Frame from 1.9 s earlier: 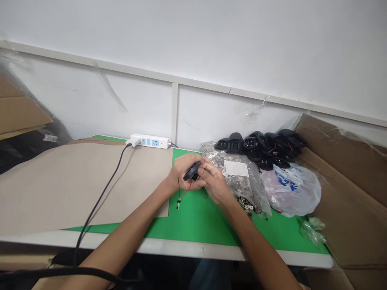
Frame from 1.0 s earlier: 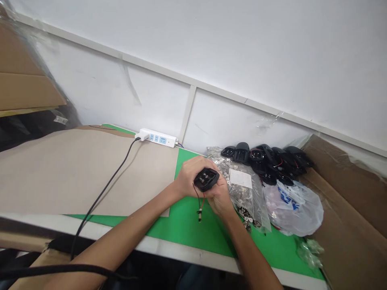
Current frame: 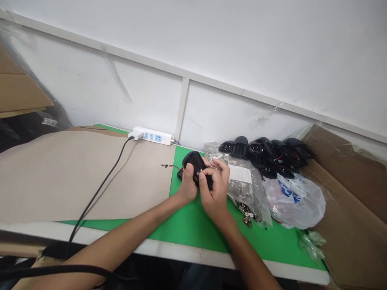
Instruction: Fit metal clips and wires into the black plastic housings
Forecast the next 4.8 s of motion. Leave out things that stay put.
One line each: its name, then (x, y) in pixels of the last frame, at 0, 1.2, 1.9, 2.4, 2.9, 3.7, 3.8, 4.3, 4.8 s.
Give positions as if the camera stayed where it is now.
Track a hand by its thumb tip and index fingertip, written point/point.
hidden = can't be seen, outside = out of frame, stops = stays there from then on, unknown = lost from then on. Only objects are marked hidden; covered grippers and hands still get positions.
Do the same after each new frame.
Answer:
black plastic housing with wires: (196, 168) (195, 163) (198, 165) (199, 166) (200, 168) (199, 183) (200, 184) (197, 175) (200, 180)
right hand: (203, 175)/(201, 175) (210, 170)/(206, 172) (206, 170)/(203, 173) (207, 170)/(205, 174) (206, 170)/(204, 174) (202, 180)/(201, 183) (201, 181)/(201, 185) (200, 176)/(198, 175) (204, 181)/(209, 175)

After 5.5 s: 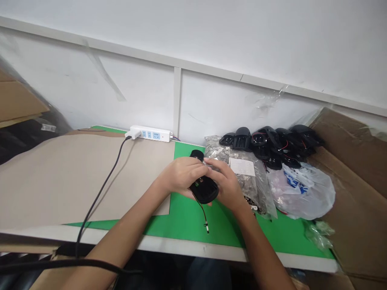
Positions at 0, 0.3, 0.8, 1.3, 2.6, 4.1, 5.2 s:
black plastic housing with wires: (204, 188) (207, 175) (226, 155) (217, 151) (213, 153) (215, 153) (207, 150)
small metal clip: hidden hidden hidden hidden hidden (234, 211) (218, 158)
left hand: (210, 200)/(215, 172) (206, 174)/(212, 154) (218, 172)/(226, 201) (221, 159)/(213, 158) (211, 161)/(211, 161) (213, 161)/(210, 159) (205, 153)/(206, 156)
right hand: (208, 179)/(200, 172) (215, 174)/(207, 173) (235, 159)/(227, 156) (237, 173)/(238, 162) (254, 211)/(248, 206) (239, 217)/(238, 202) (221, 162)/(218, 159)

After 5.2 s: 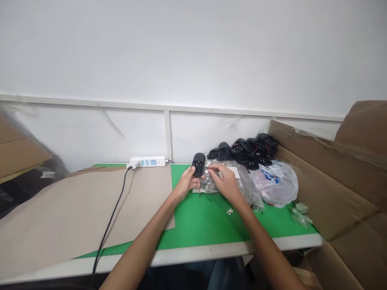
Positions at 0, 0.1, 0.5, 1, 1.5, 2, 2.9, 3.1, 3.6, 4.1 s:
black plastic housing with wires: (198, 164) (195, 164) (199, 164) (200, 162) (199, 165) (200, 166) (197, 170) (195, 168) (189, 167) (191, 179)
small metal clip: (207, 168) (201, 164) (198, 174) hidden hidden hidden hidden hidden hidden hidden
left hand: (197, 167)/(199, 170) (194, 166)/(196, 168) (198, 171)/(198, 168) (200, 172)/(200, 167) (200, 170)/(198, 164) (197, 170)/(197, 169) (192, 169)/(198, 169) (192, 165)/(199, 168) (204, 172)/(200, 165) (205, 178)/(199, 167)
right hand: (210, 171)/(207, 170) (204, 166)/(202, 166) (202, 175)/(198, 176) (200, 178)/(196, 178) (200, 179)/(198, 169) (199, 179)/(196, 178) (197, 181)/(194, 180) (197, 182)/(195, 180) (204, 176)/(206, 172) (208, 181)/(204, 174)

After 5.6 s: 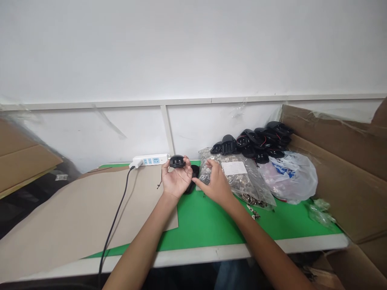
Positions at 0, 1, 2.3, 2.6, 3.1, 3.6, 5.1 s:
black plastic housing with wires: (177, 162) (179, 163) (188, 162) (187, 159) (206, 148) (264, 124) (265, 134)
black plastic housing with wires: (193, 179) (193, 179) (193, 179) (193, 179) (193, 179) (193, 179) (184, 170)
left hand: (170, 160)/(181, 157) (173, 160)/(187, 156) (192, 164)/(196, 159) (194, 164)/(197, 160) (200, 164)/(201, 158) (198, 162)/(204, 165) (189, 162)/(191, 163)
right hand: (193, 179)/(206, 160) (193, 183)/(202, 163) (199, 174)/(201, 163) (198, 171)/(197, 172) (213, 161)/(209, 156) (267, 127)/(272, 121) (267, 169)/(276, 155)

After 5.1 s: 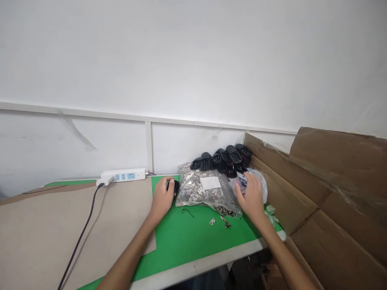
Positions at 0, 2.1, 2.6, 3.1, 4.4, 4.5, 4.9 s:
black plastic housing with wires: (174, 188) (173, 183) (173, 181) (178, 183) (177, 179) (175, 178) (173, 175)
left hand: (173, 179)/(174, 179) (167, 177)/(178, 174) (169, 176)/(179, 174) (187, 191)/(185, 183) (170, 183)/(169, 181) (168, 183)/(168, 182) (172, 180)/(174, 179)

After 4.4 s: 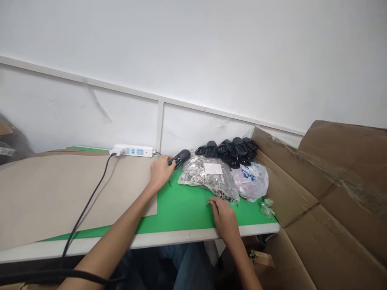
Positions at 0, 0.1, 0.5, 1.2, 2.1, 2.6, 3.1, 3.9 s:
small metal clip: (209, 203) (208, 202) (206, 203) (184, 155) (184, 167) (187, 163) hidden hidden
left hand: (173, 161)/(172, 160) (172, 161)/(172, 160) (176, 158)/(177, 158) (181, 162)/(177, 156) (189, 166)/(182, 155) (184, 161)/(178, 155) (177, 163)/(180, 161) (178, 163)/(179, 162)
right hand: (211, 201)/(208, 200) (210, 202)/(208, 201) (208, 203)/(205, 204) (184, 155)/(184, 155) (184, 163)/(192, 160) (187, 160)/(191, 158) (179, 170)/(176, 169) (179, 171)/(174, 170)

